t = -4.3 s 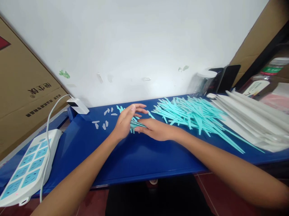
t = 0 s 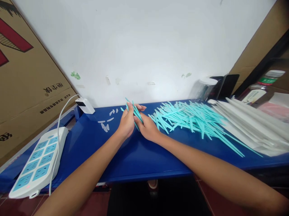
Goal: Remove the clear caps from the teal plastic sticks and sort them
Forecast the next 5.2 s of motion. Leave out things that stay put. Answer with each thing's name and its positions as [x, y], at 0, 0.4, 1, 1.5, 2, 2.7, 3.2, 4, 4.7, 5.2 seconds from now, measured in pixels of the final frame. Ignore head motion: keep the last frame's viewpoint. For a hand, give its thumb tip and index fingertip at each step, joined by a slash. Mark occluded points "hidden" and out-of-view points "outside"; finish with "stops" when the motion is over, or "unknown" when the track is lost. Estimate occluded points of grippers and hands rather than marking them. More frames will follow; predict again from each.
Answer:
second bunch of teal plastic sticks: [136, 112] [137, 112] [137, 108] [148, 109] [151, 110] [153, 109] [154, 109] [153, 108] [149, 115] [147, 114]
left hand: [129, 101]/[141, 109] [129, 100]/[140, 109] [123, 101]/[146, 105] [114, 107]/[113, 107] [119, 114]/[120, 113] [129, 110]/[129, 110] [130, 109]/[130, 110] [133, 108]/[133, 107] [117, 115]/[117, 114] [127, 109]/[125, 109]
right hand: [134, 118]/[133, 120] [134, 118]/[136, 114] [137, 116]/[137, 114] [142, 108]/[146, 118] [143, 110]/[146, 115] [144, 110]/[148, 114] [145, 110]/[150, 114] [143, 108]/[148, 113] [140, 118]/[147, 121] [141, 118]/[145, 118]

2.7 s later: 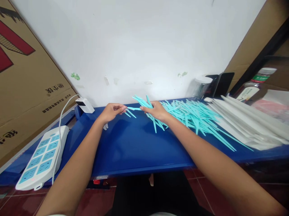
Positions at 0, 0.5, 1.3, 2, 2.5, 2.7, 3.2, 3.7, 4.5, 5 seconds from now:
second bunch of teal plastic sticks: [147, 107] [148, 107] [147, 106] [143, 111] [142, 111] [143, 110] [143, 109] stops
left hand: [127, 108]/[127, 109] [128, 108]/[128, 108] [131, 106]/[131, 106] [116, 114]/[116, 113] [125, 108]/[124, 108] [126, 106]/[125, 106] [125, 104]/[125, 106] [127, 105]/[126, 107] [113, 119]/[108, 119] [123, 103]/[122, 102]
right hand: [140, 108]/[146, 113] [142, 108]/[147, 112] [140, 107]/[145, 111] [137, 116]/[144, 118] [138, 115]/[142, 116] [139, 113]/[142, 114] [140, 112]/[143, 113] [141, 110]/[143, 112] [140, 107]/[142, 112] [140, 107]/[144, 113]

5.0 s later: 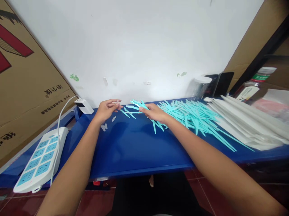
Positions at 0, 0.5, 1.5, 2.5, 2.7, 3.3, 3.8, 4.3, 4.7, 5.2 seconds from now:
second bunch of teal plastic sticks: [143, 107] [141, 109] [141, 113] [141, 116] [141, 116] [141, 119] [140, 121] [142, 118] stops
clear plastic cap: hidden hidden hidden hidden hidden hidden hidden [106, 126] [113, 125] [119, 116]
left hand: [121, 104]/[121, 103] [126, 103]/[127, 103] [132, 111]/[132, 110] [127, 106]/[129, 106] [128, 106]/[128, 105] [127, 106]/[126, 104] [132, 113]/[131, 112] [112, 121]/[108, 118] [111, 128]/[109, 125] [125, 120]/[122, 117]
right hand: [139, 108]/[143, 114] [138, 108]/[140, 116] [138, 112]/[140, 119] [137, 111]/[143, 117] [137, 110]/[143, 118] [136, 110]/[144, 118] [135, 116]/[142, 121] [138, 109]/[146, 115] [138, 109]/[148, 115] [137, 112]/[147, 116]

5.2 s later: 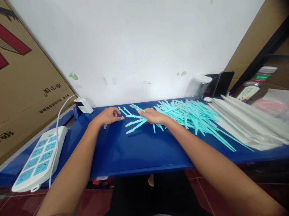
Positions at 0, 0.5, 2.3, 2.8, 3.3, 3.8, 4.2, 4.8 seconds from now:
clear plastic cap: hidden hidden hidden hidden hidden hidden [109, 117] [125, 110]
clear plastic cap: [118, 115] [126, 106] [125, 103] [127, 105] hidden hidden hidden hidden
left hand: [124, 119]/[121, 116] [128, 106]/[128, 105] [127, 105]/[124, 101] [129, 108]/[126, 104] [132, 111]/[129, 107] [110, 120]/[106, 119] [111, 120]/[108, 117] [126, 112]/[125, 112]

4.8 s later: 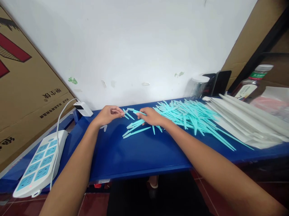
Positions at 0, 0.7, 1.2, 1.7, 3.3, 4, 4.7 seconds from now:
second bunch of teal plastic sticks: [139, 121] [138, 119] [138, 119] [138, 119] [136, 126] [132, 124] [135, 122]
clear plastic cap: [125, 112] [130, 112] [130, 111] [128, 109] hidden hidden hidden
left hand: [125, 115]/[124, 114] [129, 113]/[131, 112] [132, 109]/[132, 111] [130, 108]/[130, 111] [139, 139]/[136, 125] [133, 128]/[133, 125] [139, 112]/[144, 116]
right hand: [135, 114]/[140, 120] [136, 113]/[139, 119] [135, 114]/[141, 117] [137, 113]/[142, 115] [133, 130]/[139, 126] [136, 130]/[139, 130] [127, 126]/[124, 120]

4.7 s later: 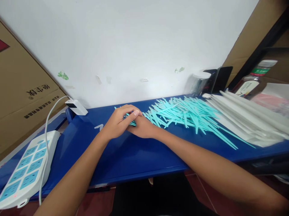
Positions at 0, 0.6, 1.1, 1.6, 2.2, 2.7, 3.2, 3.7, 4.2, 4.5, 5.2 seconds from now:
second bunch of teal plastic sticks: [133, 122] [168, 95] [182, 100] hidden hidden hidden hidden hidden hidden hidden hidden
pair of teal plastic sticks: [121, 113] [121, 113] [121, 113] [121, 113] [121, 113] [121, 113] [119, 112] [129, 114] [144, 104] [148, 103] [149, 103]
clear plastic cap: [101, 128] [101, 128] [101, 128] [101, 128] [101, 128] [102, 126] [102, 124] [115, 114] [121, 113] [123, 115] [127, 115]
left hand: [138, 112]/[143, 115] [126, 103]/[128, 102] [140, 120]/[137, 125] [149, 127]/[149, 121] [153, 130]/[152, 119] [114, 110]/[112, 111] [109, 128]/[104, 123] [121, 115]/[118, 115] [130, 111]/[131, 113] [131, 113]/[132, 115] [133, 117]/[135, 117]
right hand: [124, 126]/[121, 120] [162, 99]/[167, 99] [178, 106]/[186, 108] [170, 107]/[169, 102] [164, 113]/[161, 114] [135, 115]/[138, 114] [118, 116]/[127, 112] [138, 118]/[141, 122] [149, 105]/[153, 112] [151, 103]/[156, 109] [152, 103]/[153, 109]

